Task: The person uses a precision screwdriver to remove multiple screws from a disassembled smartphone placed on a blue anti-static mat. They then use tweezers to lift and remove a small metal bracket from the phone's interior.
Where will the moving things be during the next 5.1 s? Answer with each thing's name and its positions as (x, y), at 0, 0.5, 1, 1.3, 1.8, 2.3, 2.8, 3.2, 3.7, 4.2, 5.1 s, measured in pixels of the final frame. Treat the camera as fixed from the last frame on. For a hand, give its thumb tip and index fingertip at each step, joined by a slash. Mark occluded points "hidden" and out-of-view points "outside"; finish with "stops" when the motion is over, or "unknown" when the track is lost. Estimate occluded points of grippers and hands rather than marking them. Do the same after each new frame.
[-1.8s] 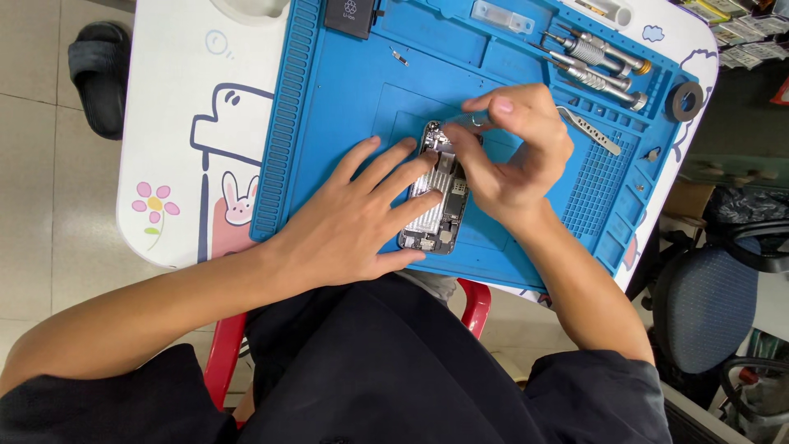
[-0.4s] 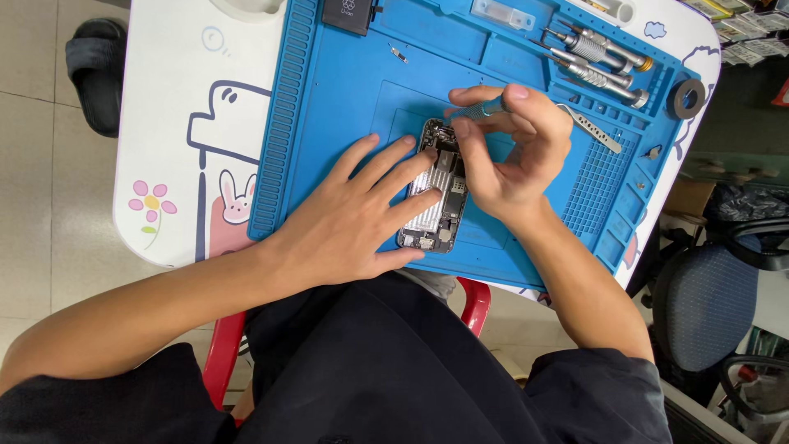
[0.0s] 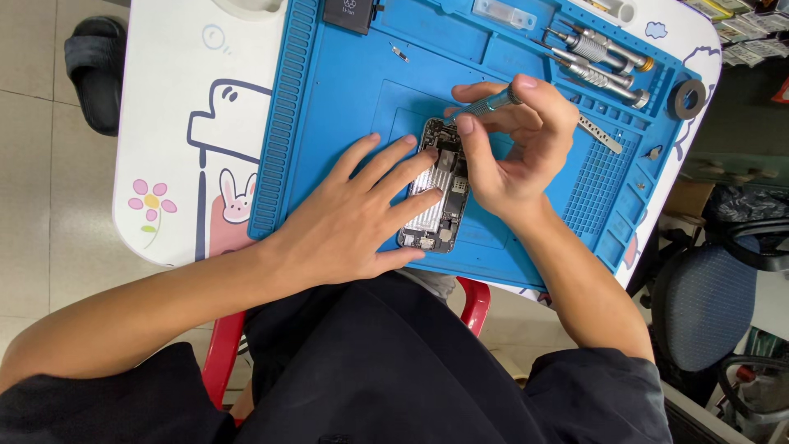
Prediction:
teal precision screwdriver: (486, 105) (483, 106) (482, 106) (479, 117) (476, 109) (481, 107) (484, 105) (505, 105) (483, 125) (474, 127) (503, 99)
tiny screw: hidden hidden hidden hidden hidden hidden hidden hidden (412, 179) (412, 179) (320, 97)
left hand: (425, 255)/(436, 192) (424, 255)/(435, 192) (423, 255)/(434, 193) (425, 255)/(435, 192) (425, 254)/(434, 193) (425, 255)/(436, 192) (425, 255)/(436, 192) (426, 257)/(438, 194) (415, 183)/(402, 168) (412, 177)/(404, 182) (314, 96)/(313, 103)
right hand: (471, 114)/(518, 87) (469, 114)/(515, 89) (471, 118)/(511, 90) (459, 117)/(501, 101) (475, 115)/(504, 95) (471, 113)/(508, 94) (473, 113)/(516, 95) (495, 114)/(555, 97) (480, 132)/(538, 89) (467, 138)/(522, 95) (501, 101)/(558, 67)

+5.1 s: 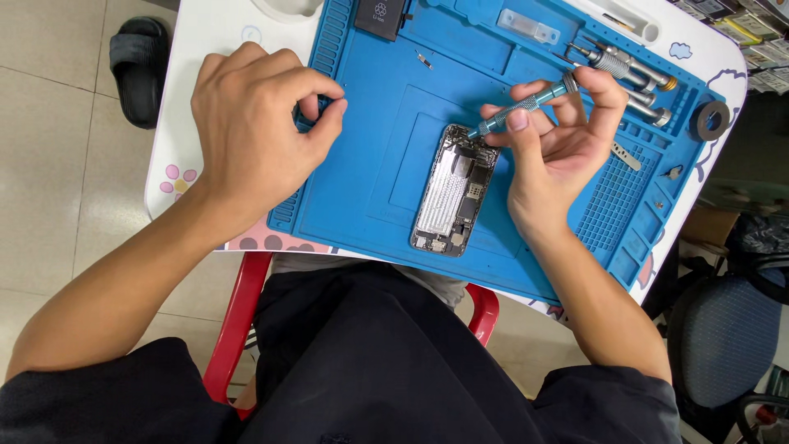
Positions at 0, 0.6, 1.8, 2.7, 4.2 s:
left hand: (339, 96)/(337, 103) (338, 94)/(338, 95) (339, 111)/(338, 107) (341, 103)/(339, 82) (335, 91)/(335, 99)

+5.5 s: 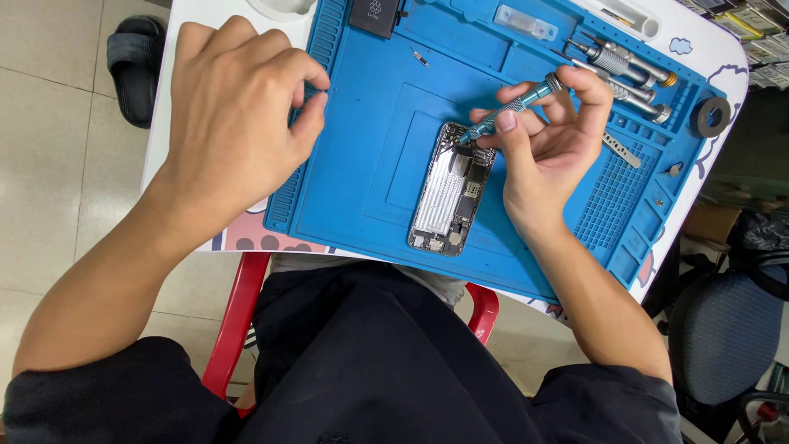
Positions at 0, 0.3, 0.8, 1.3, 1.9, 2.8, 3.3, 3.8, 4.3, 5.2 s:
teal precision screwdriver: (509, 109) (511, 110) (510, 109) (513, 108) (515, 111) (489, 105) (490, 108) (492, 107) (500, 105) (498, 105)
left hand: (319, 90)/(321, 90) (329, 81)/(326, 92) (300, 69)/(314, 83) (326, 41)/(322, 78) (424, 232)/(427, 181) (430, 230)/(438, 173) (429, 230)/(437, 173) (362, 137)/(349, 130) (340, 103)/(332, 119) (338, 106)/(332, 92)
right hand: (506, 112)/(559, 82) (505, 112)/(559, 80) (505, 112)/(558, 81) (509, 111)/(562, 79) (508, 115)/(562, 100) (481, 108)/(514, 85) (483, 118)/(512, 98) (495, 118)/(517, 98) (501, 116)/(532, 89) (500, 116)/(533, 89)

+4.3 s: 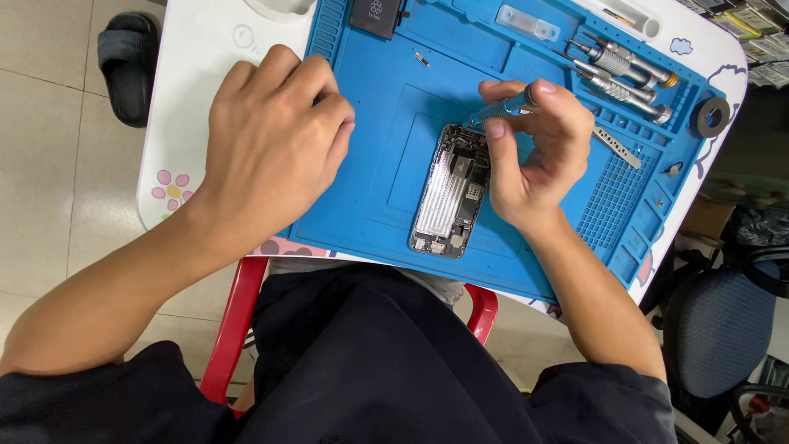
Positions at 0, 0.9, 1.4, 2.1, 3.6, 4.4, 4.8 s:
left hand: (340, 106)/(331, 122) (337, 109)/(332, 94) (309, 68)/(307, 104) (344, 78)/(334, 70) (425, 230)/(428, 192) stops
right hand: (504, 119)/(537, 93) (502, 118)/(537, 93) (504, 119)/(539, 94) (491, 122)/(525, 103) (467, 129)/(527, 103) (483, 118)/(523, 95) (483, 120)/(521, 98)

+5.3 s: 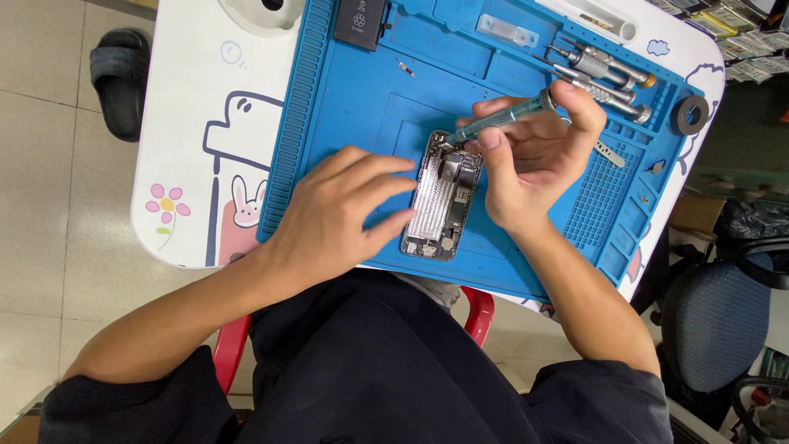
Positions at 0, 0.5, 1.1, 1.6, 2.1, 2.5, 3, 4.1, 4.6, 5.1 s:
teal precision screwdriver: (501, 120) (470, 134) (469, 136) (492, 117) stops
tiny screw: hidden (402, 176) (399, 181) hidden hidden hidden hidden hidden hidden (333, 89)
left hand: (417, 208)/(414, 187) (401, 181)/(400, 178) (396, 181)/(394, 185) (301, 101)/(305, 114) (287, 98)/(311, 128) (274, 107)/(313, 138) (316, 107)/(294, 122) (313, 143)/(333, 105) (316, 146)/(334, 96) (322, 148)/(334, 102)
right hand: (492, 127)/(555, 93) (467, 142)/(520, 105) (466, 144)/(518, 110) (492, 121)/(546, 92) stops

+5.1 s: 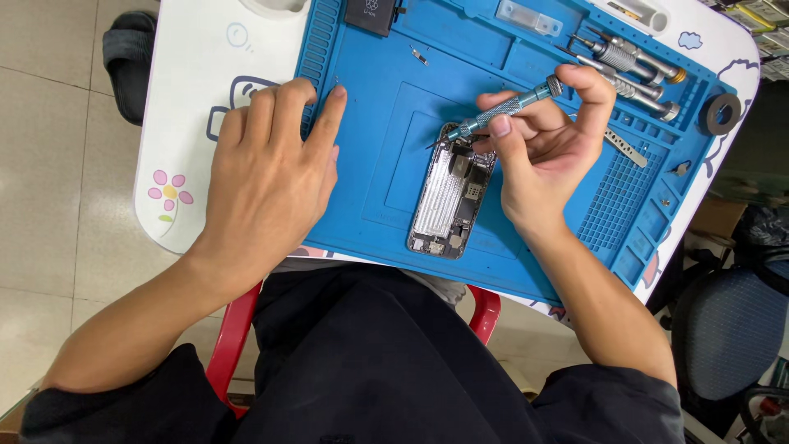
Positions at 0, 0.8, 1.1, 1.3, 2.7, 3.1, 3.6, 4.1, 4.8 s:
teal precision screwdriver: (503, 110) (502, 109) (502, 109) (502, 109) (527, 99) (523, 97) (523, 96) (535, 101) (535, 128)
left hand: (323, 139)/(336, 90) (330, 135)/(335, 80) (327, 138)/(336, 87) (329, 142)/(327, 87) (339, 144)/(325, 92) (338, 143)/(323, 94) (340, 145)/(323, 95) (343, 150)/(328, 105) (375, 159)/(351, 103)
right hand: (500, 116)/(559, 83) (499, 115)/(558, 82) (497, 116)/(558, 82) (497, 117)/(558, 82) (517, 101)/(581, 73) (513, 102)/(577, 74) (512, 100)/(578, 72) (531, 100)/(592, 67) (537, 100)/(559, 70)

